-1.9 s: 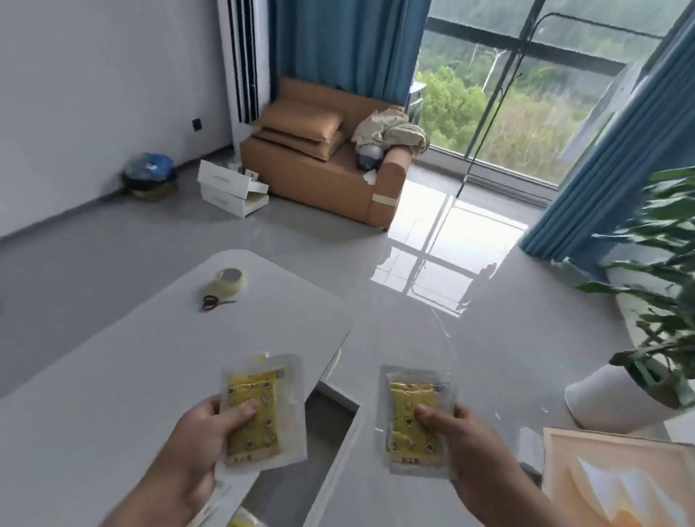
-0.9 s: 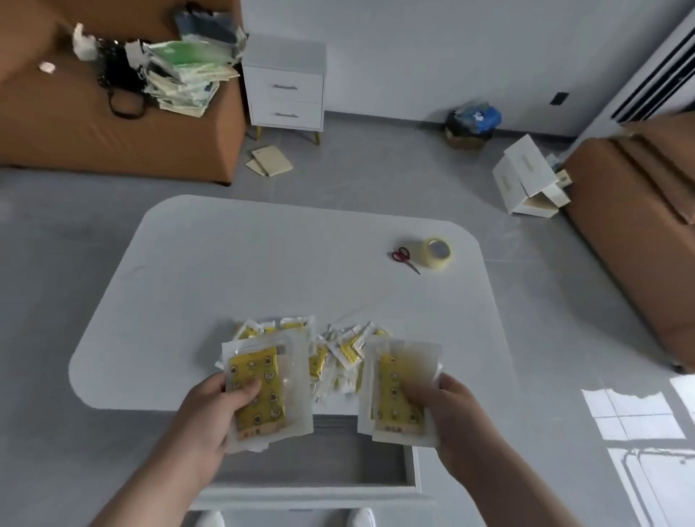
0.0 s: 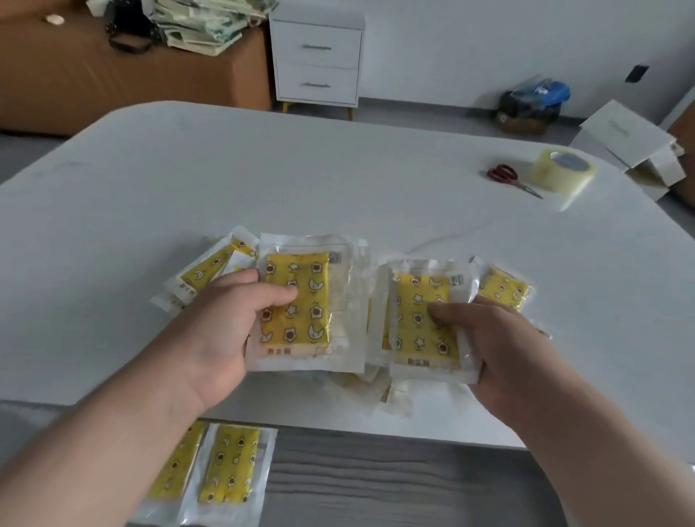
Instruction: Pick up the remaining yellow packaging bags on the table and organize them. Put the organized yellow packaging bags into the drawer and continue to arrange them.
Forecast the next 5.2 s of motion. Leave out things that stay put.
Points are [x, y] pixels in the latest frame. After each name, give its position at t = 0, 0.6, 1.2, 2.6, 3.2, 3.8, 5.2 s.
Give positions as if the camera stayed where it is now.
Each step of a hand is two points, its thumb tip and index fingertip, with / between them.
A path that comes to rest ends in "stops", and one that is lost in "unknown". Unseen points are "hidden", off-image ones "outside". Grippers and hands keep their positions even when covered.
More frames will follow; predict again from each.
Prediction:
stack of yellow packets in clear wrappers: [304, 304] [256, 356] outside [297, 493] [294, 502] [297, 488] [277, 463]
stack of yellow packets in clear wrappers: [426, 318] [481, 399] outside [370, 513] [369, 523] [359, 509] outside
left hand: [297, 293]/[311, 281] [254, 347]/[277, 322] outside [284, 473]/[277, 476] outside/[314, 456] outside/[322, 447] outside/[347, 477]
right hand: [424, 313]/[426, 304] [461, 367]/[453, 340] outside/[449, 514] [381, 483]/[384, 482] outside/[363, 473] outside/[364, 490] [353, 526]/[344, 492]

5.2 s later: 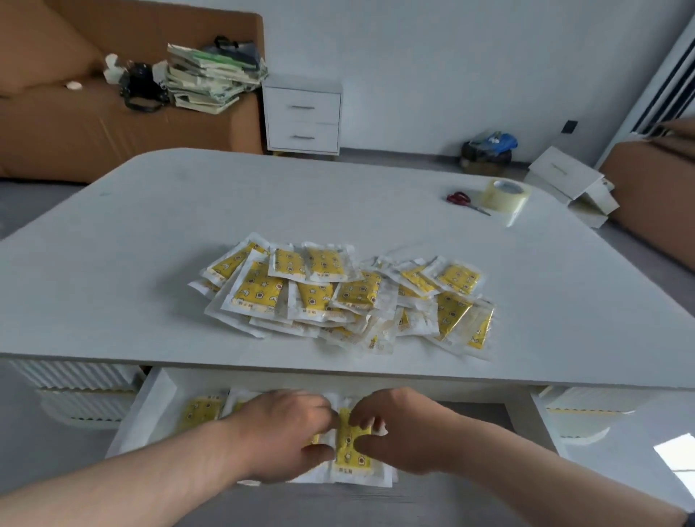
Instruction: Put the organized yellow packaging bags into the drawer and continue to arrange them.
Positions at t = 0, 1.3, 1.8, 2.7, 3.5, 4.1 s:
bunch of yellow patterned packets: [258, 286] [261, 281] [245, 275] [204, 263] [203, 259] [199, 254]
bunch of small yellow packets: [325, 262] [325, 262] [325, 262] [303, 263] [283, 272] [311, 246]
left hand: [341, 441]/[345, 413] [268, 282]/[244, 274] [251, 277]/[242, 270] [205, 266]/[206, 263] [206, 258]/[203, 254] [201, 255]/[203, 250]
right hand: [352, 435]/[344, 420] [335, 272]/[328, 269] [336, 268]/[330, 267] [297, 256]/[303, 261] [257, 257]/[302, 252] [303, 238]/[309, 240]

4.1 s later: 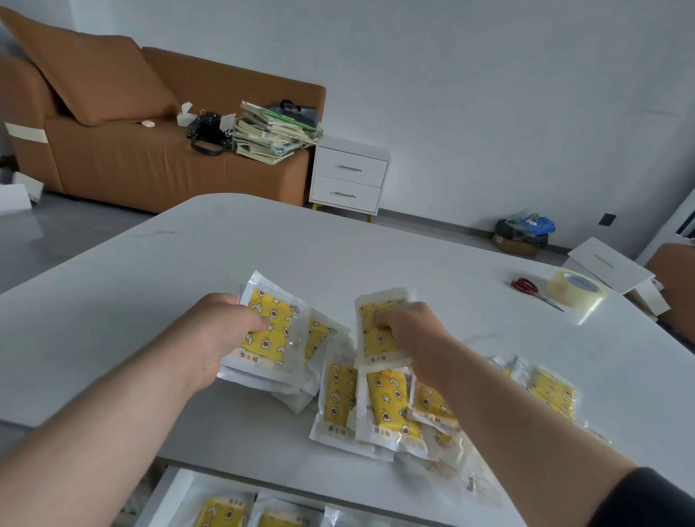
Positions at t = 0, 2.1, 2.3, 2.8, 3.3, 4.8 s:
bunch of yellow patterned packets: [268, 328] outside outside outside outside outside
bunch of small yellow packets: [381, 328] outside outside outside outside outside
left hand: [267, 329]/[271, 322] outside outside outside outside outside
right hand: [379, 320]/[383, 323] outside outside outside outside outside

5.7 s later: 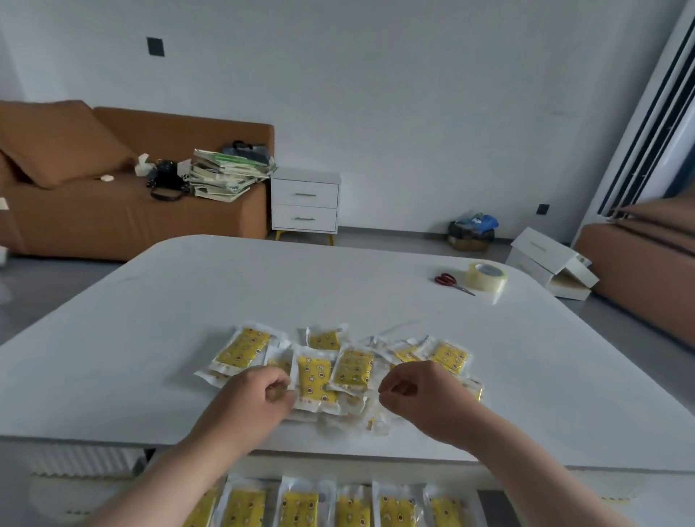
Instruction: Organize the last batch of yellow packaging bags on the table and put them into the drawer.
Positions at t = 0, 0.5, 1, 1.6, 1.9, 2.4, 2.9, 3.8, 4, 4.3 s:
yellow moon-and-star packets: [315, 377] [315, 377] [319, 374] [304, 377] [298, 374] [310, 377] [305, 363] [199, 349] [185, 352] [171, 353]
yellow patterned packets: [354, 368] [354, 368] [350, 369] [365, 381] [365, 383] [366, 383] [373, 372] [277, 392] stops
left hand: [297, 391]/[295, 396] [291, 375]/[274, 380] [321, 367]/[298, 354] [300, 375]/[287, 375] [287, 373]/[282, 380] [313, 370]/[282, 368] [306, 365]/[293, 360] [205, 352]/[201, 344] [187, 355]/[184, 347] [175, 355]/[171, 347]
right hand: [381, 395]/[379, 400] [350, 382]/[341, 371] [354, 388]/[341, 378] [374, 382]/[389, 372] [368, 387]/[393, 369] [373, 387]/[395, 378] [375, 381]/[383, 367] [283, 399]/[300, 382] [278, 404]/[304, 380] [275, 405]/[291, 384]

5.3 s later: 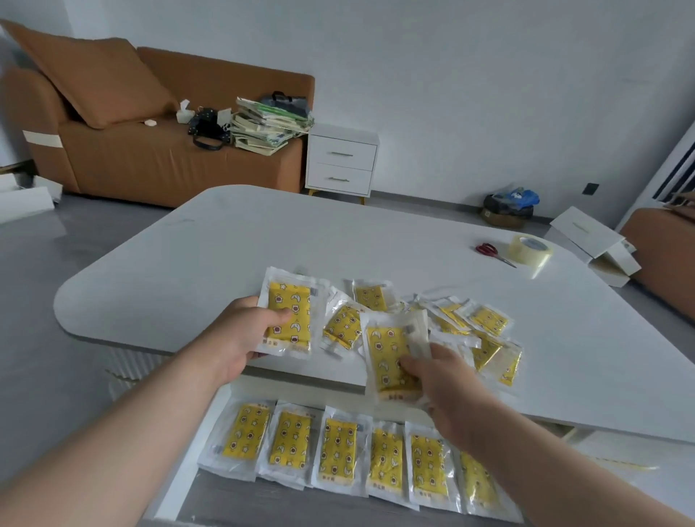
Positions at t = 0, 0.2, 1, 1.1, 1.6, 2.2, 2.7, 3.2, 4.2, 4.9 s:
yellow moon-and-star packets: [290, 314] [296, 358] [220, 407] [222, 404] [211, 388] [210, 387] [211, 385] [215, 385] [282, 490] [316, 504]
yellow patterned packets: [392, 358] [397, 405] [303, 457] [286, 461] [235, 481] [222, 504] [226, 501] [221, 502] [241, 504] [241, 504]
left hand: [291, 314]/[295, 310] [288, 356]/[293, 350] [217, 407]/[228, 395] [223, 404]/[235, 393] [220, 391]/[228, 381] [222, 388]/[231, 378] [225, 385]/[233, 376] [227, 385]/[234, 377] [280, 488]/[294, 449] [312, 509]/[321, 478]
right hand: [404, 364]/[395, 355] [405, 410]/[398, 392] [317, 454]/[311, 438] [298, 456]/[293, 439] [251, 460]/[240, 457] [247, 475]/[239, 466] [269, 494]/[282, 503] [251, 500]/[264, 512] [374, 470]/[371, 477] [383, 474]/[371, 470]

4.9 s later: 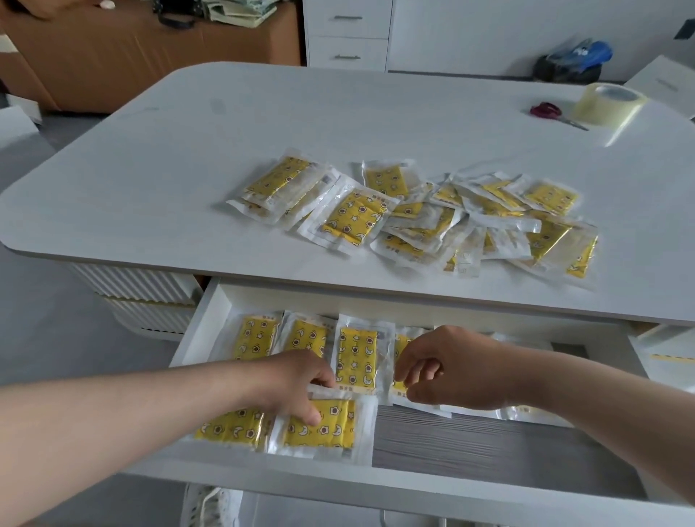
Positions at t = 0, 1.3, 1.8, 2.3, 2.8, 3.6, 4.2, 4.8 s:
left hand: [327, 420]/[337, 387] [337, 407]/[361, 381] [329, 428]/[354, 408] [329, 423]/[354, 401] [296, 358]/[322, 333] [317, 288]/[328, 278] [294, 175]/[266, 175] [295, 193]/[265, 177]
right hand: [405, 389]/[390, 384] [411, 479]/[394, 470] [413, 478]/[397, 472] [411, 471]/[391, 461] [406, 460]/[388, 449] [429, 298]/[416, 294] [409, 241]/[406, 247] [410, 246]/[409, 251]

